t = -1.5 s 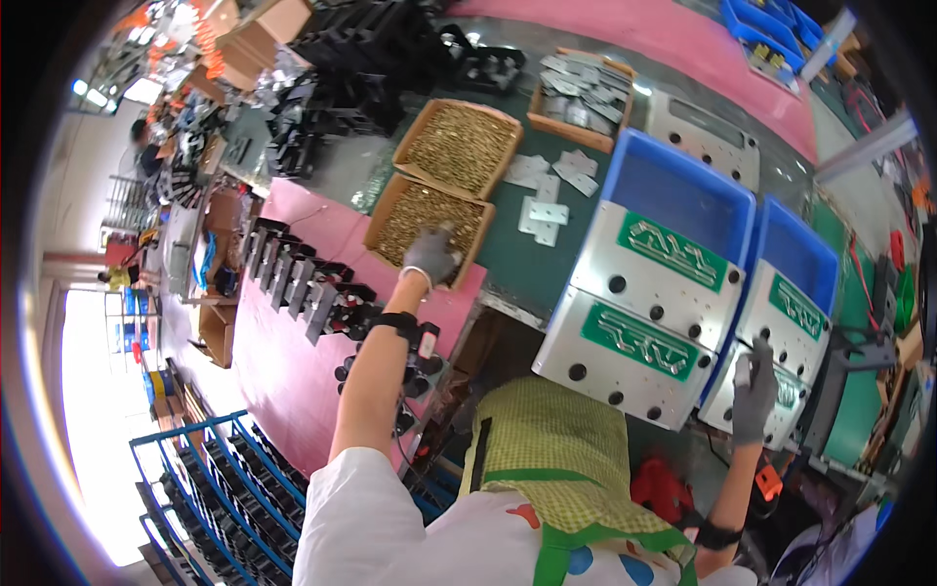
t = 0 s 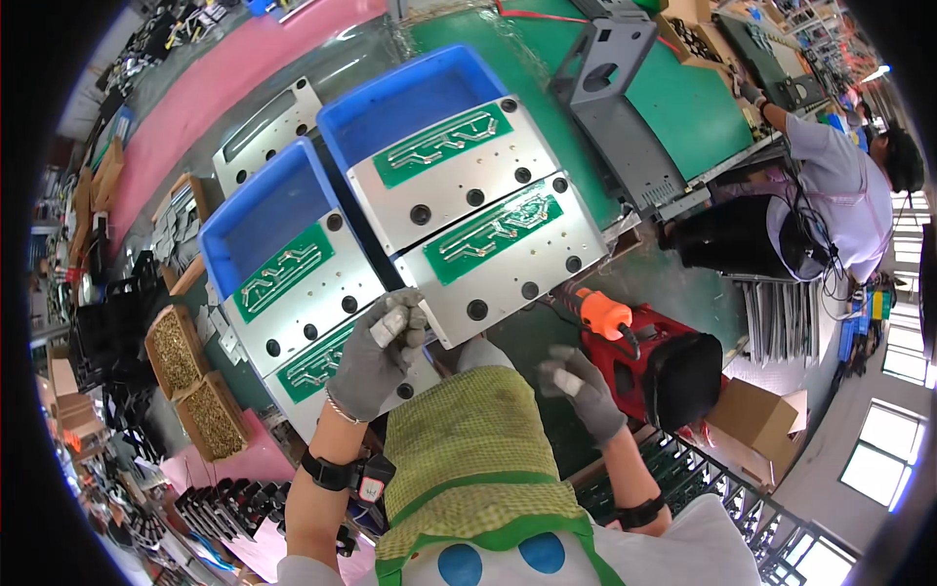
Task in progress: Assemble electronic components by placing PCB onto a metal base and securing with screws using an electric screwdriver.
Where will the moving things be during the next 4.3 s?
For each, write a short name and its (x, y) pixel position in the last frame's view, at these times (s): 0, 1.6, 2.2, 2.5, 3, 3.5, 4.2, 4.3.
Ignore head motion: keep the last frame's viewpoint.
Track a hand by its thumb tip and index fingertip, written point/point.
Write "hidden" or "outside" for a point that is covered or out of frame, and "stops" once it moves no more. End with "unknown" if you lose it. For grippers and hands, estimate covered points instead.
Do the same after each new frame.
orange and black electric screwdriver: (600, 312) (691, 210) (680, 194) (664, 183) (655, 180) (654, 188) stops
left hand: (401, 307)/(412, 298) (474, 274)/(468, 264) (475, 268)/(469, 254) (481, 270)/(481, 251) (478, 286)/(481, 253) stops
right hand: (554, 379)/(545, 364) (700, 255)/(709, 211) (670, 203)/(703, 166) (678, 206)/(667, 185) (670, 206)/(666, 168) (670, 215)/(698, 159) (667, 237)/(689, 164) (672, 240)/(690, 168)

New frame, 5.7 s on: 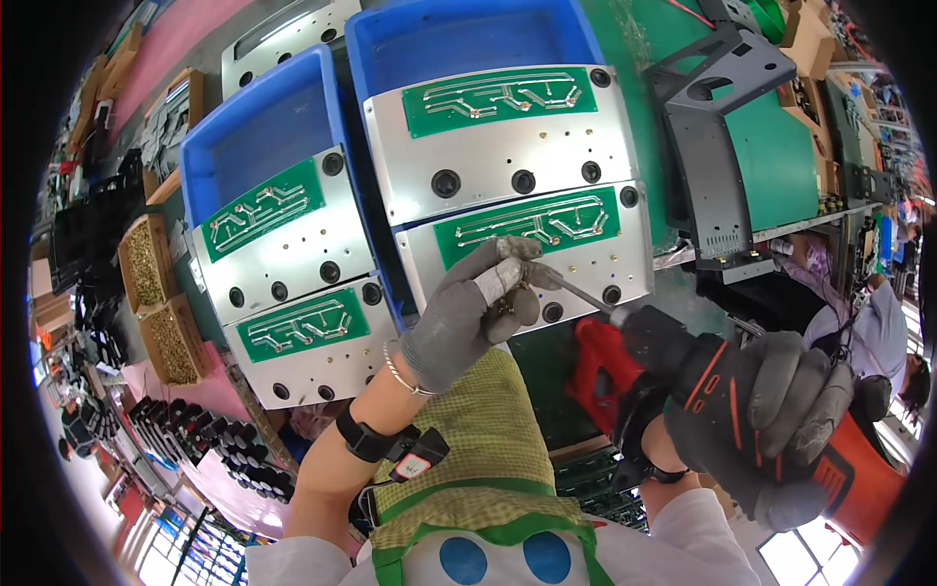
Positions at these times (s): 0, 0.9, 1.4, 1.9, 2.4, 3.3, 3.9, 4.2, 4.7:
orange and black electric screwdriver: (783, 437) (787, 422) (806, 270) (795, 235) (789, 536) (871, 248) (796, 124) (793, 131) (797, 142)
handful of small brass screws: (507, 302) (543, 288) (507, 280) (510, 292) (514, 308) hidden hidden hidden hidden
left hand: (518, 261)/(542, 252) (541, 239)/(563, 271) (522, 247)/(535, 250) (519, 258)/(518, 258) (525, 254)/(550, 278) (461, 151)/(456, 138) (472, 134)/(474, 118) unknown
right hand: (784, 512)/(804, 434) (766, 514)/(809, 432) (798, 264)/(823, 201) (731, 198)/(778, 161) outside/(800, 549) (873, 257)/(885, 165) (766, 94)/(789, 80) (767, 117)/(783, 84) (761, 124)/(782, 92)

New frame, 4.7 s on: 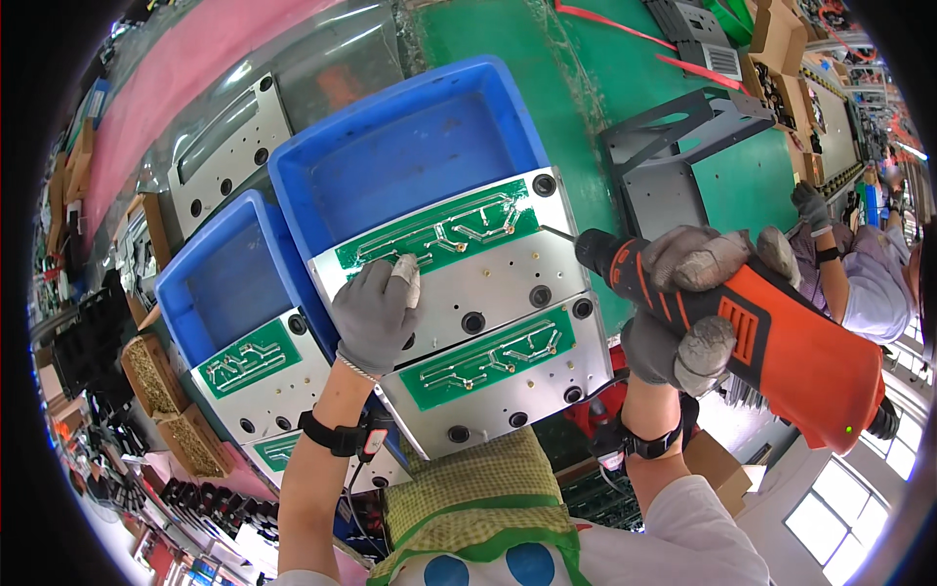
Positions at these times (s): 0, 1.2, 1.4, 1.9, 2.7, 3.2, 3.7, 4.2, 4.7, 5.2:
orange and black electric screwdriver: (747, 322) (758, 402) (754, 328) (746, 315) (732, 308) (735, 278) (729, 277) (719, 281) (767, 322) (733, 457)
handful of small brass screws: hidden hidden hidden hidden hidden hidden hidden hidden (377, 284) (418, 312)
left hand: (415, 272)/(411, 259) (502, 275)/(505, 273) (458, 256)/(454, 237) (450, 274)/(457, 246) (455, 262)/(462, 241) (398, 290)/(383, 266) (422, 270)/(418, 253) (421, 274)/(421, 257) (399, 272)/(408, 245) (418, 272)/(455, 272)
right hand: (696, 333)/(751, 219) (754, 491)/(789, 370) (742, 378)/(805, 237) (703, 307)/(753, 222) (695, 367)/(745, 222) (703, 297)/(749, 174) (679, 287)/(736, 172) (667, 289)/(729, 174) (743, 288)/(788, 178) (735, 569)/(872, 369)

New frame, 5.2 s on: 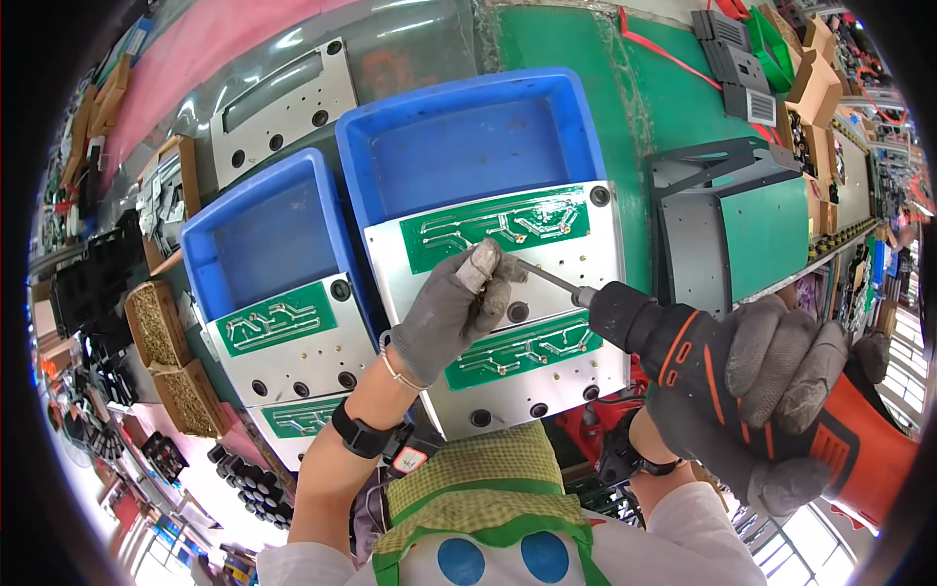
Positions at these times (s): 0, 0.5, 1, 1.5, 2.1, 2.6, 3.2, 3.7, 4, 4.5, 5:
orange and black electric screwdriver: (769, 413) (761, 411) (760, 407) (786, 246) (761, 206) outside (635, 543) (537, 223) (460, 177) outside outside
handful of small brass screws: (482, 293) (485, 294) (495, 295) (458, 304) (457, 340) (456, 377) (415, 364) hidden hidden hidden hidden
left hand: (490, 255)/(520, 261) (494, 244)/(519, 261) (497, 244)/(524, 268) (463, 264)/(484, 266) (439, 267)/(449, 259) (448, 337)/(480, 361) (409, 335)/(437, 345) (367, 367)/(374, 356) (348, 355)/(362, 344) (331, 362)/(365, 388) (344, 369)/(382, 392)
right hand: (767, 510)/(858, 353) (772, 508)/(846, 351) (744, 497)/(776, 388) (767, 228)/(792, 169) (681, 160)/(743, 130) outside (662, 510)/(619, 506) (531, 252)/(477, 98) (391, 176)/(393, 112) outside outside

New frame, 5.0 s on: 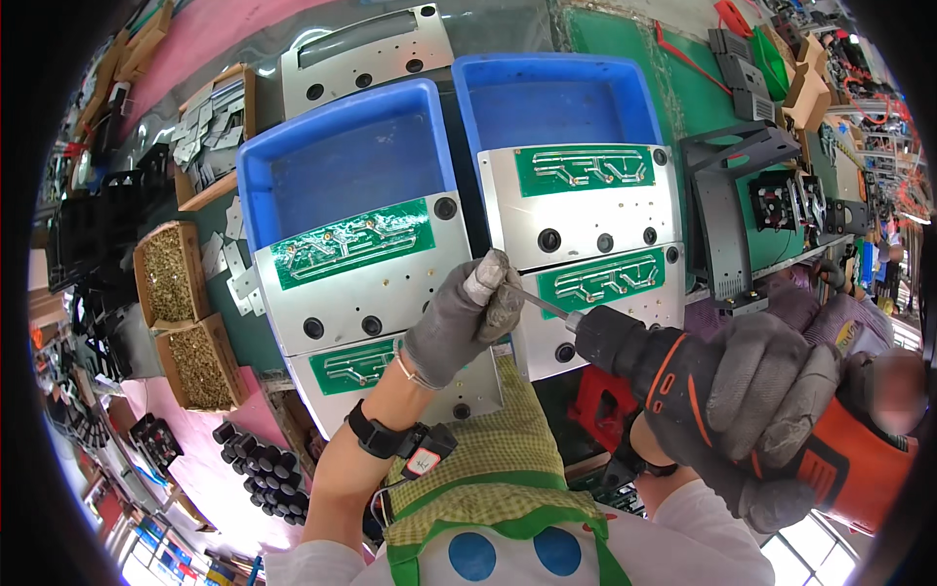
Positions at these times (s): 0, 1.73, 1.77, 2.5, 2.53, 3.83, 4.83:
orange and black electric screwdriver: (761, 428) (692, 526) (693, 526) (703, 360) (701, 361) (660, 556) (691, 402)
left hand: (486, 257)/(509, 294) (513, 324)/(530, 344) (516, 324)/(531, 346) (477, 365)/(482, 359) (477, 365)/(481, 359) (501, 357)/(516, 385) (462, 386)/(465, 384)
right hand: (753, 493)/(762, 443) (719, 577)/(722, 540) (728, 568)/(717, 537) (667, 342)/(730, 285) (662, 343)/(725, 280) outside/(717, 547) (648, 388)/(700, 332)

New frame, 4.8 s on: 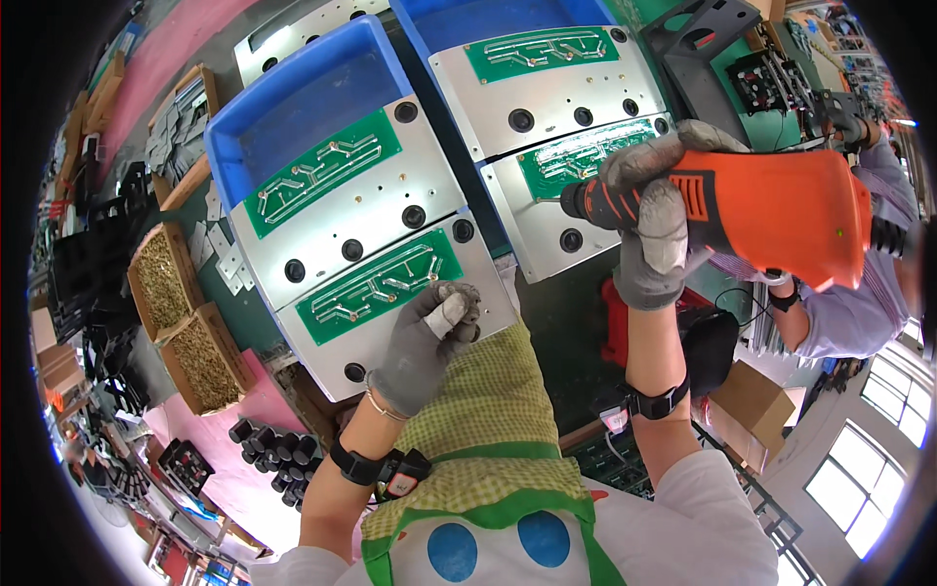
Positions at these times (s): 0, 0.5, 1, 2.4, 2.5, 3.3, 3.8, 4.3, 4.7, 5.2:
orange and black electric screwdriver: (720, 205) (705, 531) outside (620, 498) (634, 418) (543, 397) (558, 405) (533, 407) (507, 395) (599, 362)
left hand: (455, 292)/(461, 295) (419, 297)/(444, 297) (398, 334)/(438, 361) (388, 308)/(439, 335) (379, 310)/(421, 328) (399, 304)/(390, 292) (394, 317)/(395, 290) (393, 314)/(394, 290) (398, 308)/(394, 296) (394, 306)/(394, 278)
right hand: (658, 188)/(696, 126) (770, 556)/(729, 534) outside (578, 539)/(695, 385) (575, 446)/(664, 296) (483, 433)/(584, 250) (510, 458)/(582, 315) (488, 445)/(570, 296) (463, 444)/(531, 293) (592, 386)/(586, 317)

